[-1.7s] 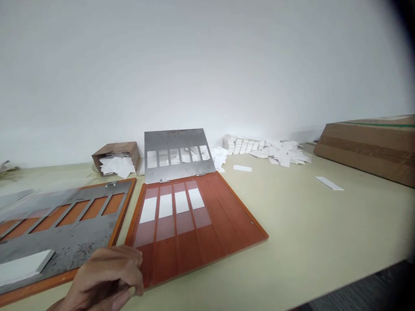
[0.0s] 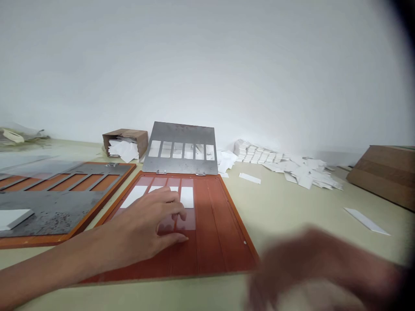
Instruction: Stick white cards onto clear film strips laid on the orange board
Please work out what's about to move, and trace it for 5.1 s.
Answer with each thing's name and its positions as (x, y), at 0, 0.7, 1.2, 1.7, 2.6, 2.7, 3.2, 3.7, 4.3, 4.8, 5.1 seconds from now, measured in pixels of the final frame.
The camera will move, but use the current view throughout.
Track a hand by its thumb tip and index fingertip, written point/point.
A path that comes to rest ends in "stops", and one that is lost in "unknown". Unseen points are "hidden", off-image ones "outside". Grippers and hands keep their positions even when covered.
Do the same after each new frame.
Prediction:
left hand: (182, 234)/(178, 226) (183, 228)/(180, 230) (182, 223)/(189, 216) (189, 193)/(191, 182) (187, 189)/(189, 183) (187, 189)/(188, 184) (187, 190)/(187, 183) (188, 190)/(186, 182) (184, 191)/(185, 182) (184, 191)/(188, 184) (187, 190)/(187, 184)

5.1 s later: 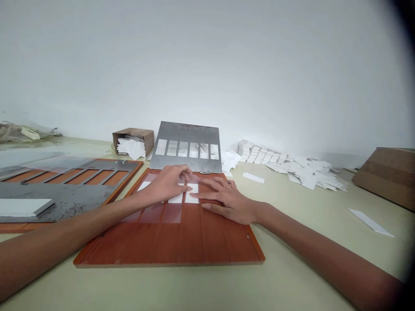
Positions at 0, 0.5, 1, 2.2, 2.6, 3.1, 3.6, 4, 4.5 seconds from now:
left hand: (192, 186)/(192, 180) (189, 183)/(194, 193) (192, 175)/(192, 182) (194, 187)/(195, 194) (195, 188)/(194, 198) (194, 188)/(192, 197) (195, 189)/(192, 197) (197, 189)/(192, 198) (196, 190)/(197, 198)

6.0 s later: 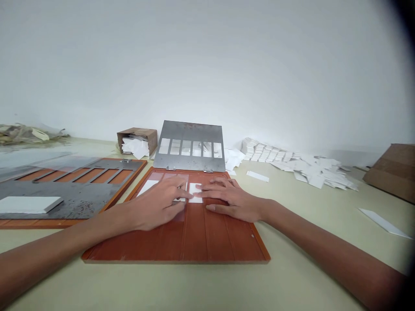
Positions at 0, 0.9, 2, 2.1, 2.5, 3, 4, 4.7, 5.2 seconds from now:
white card with clear film strip: (195, 193) (195, 192) (194, 193) (195, 193) (195, 192) (194, 193) (214, 189) (278, 166) hidden
left hand: (181, 198)/(190, 206) (184, 215)/(194, 216) (187, 218)/(188, 224) (187, 218)/(189, 224) (186, 217)/(191, 221) (188, 223)/(189, 226) (197, 237)/(192, 242) (193, 233)/(200, 223) (194, 233)/(200, 226)
right hand: (209, 208)/(195, 195) (208, 204)/(194, 191) (200, 187)/(192, 196) (202, 183)/(193, 193) (200, 185)/(192, 193) (197, 185)/(191, 178) (216, 184)/(215, 173) (278, 167)/(279, 169) (256, 181)/(252, 183)

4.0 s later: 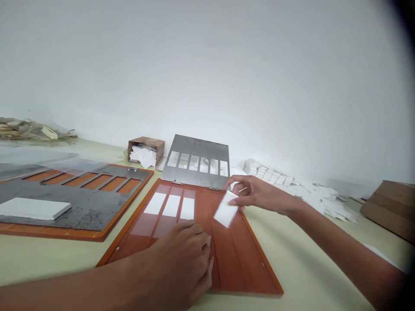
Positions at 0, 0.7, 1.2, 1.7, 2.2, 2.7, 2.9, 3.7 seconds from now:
white card with clear film strip: (226, 209) (282, 190) hidden hidden hidden hidden hidden hidden
left hand: (209, 261)/(202, 266) (203, 255)/(207, 244) (205, 256)/(208, 247) unknown
right hand: (230, 204)/(227, 193) (283, 191)/(283, 194) (262, 204)/(258, 205) (256, 209)/(250, 205) (199, 208)/(186, 206) (199, 213)/(188, 215) (201, 212)/(189, 215) (204, 210)/(192, 206)

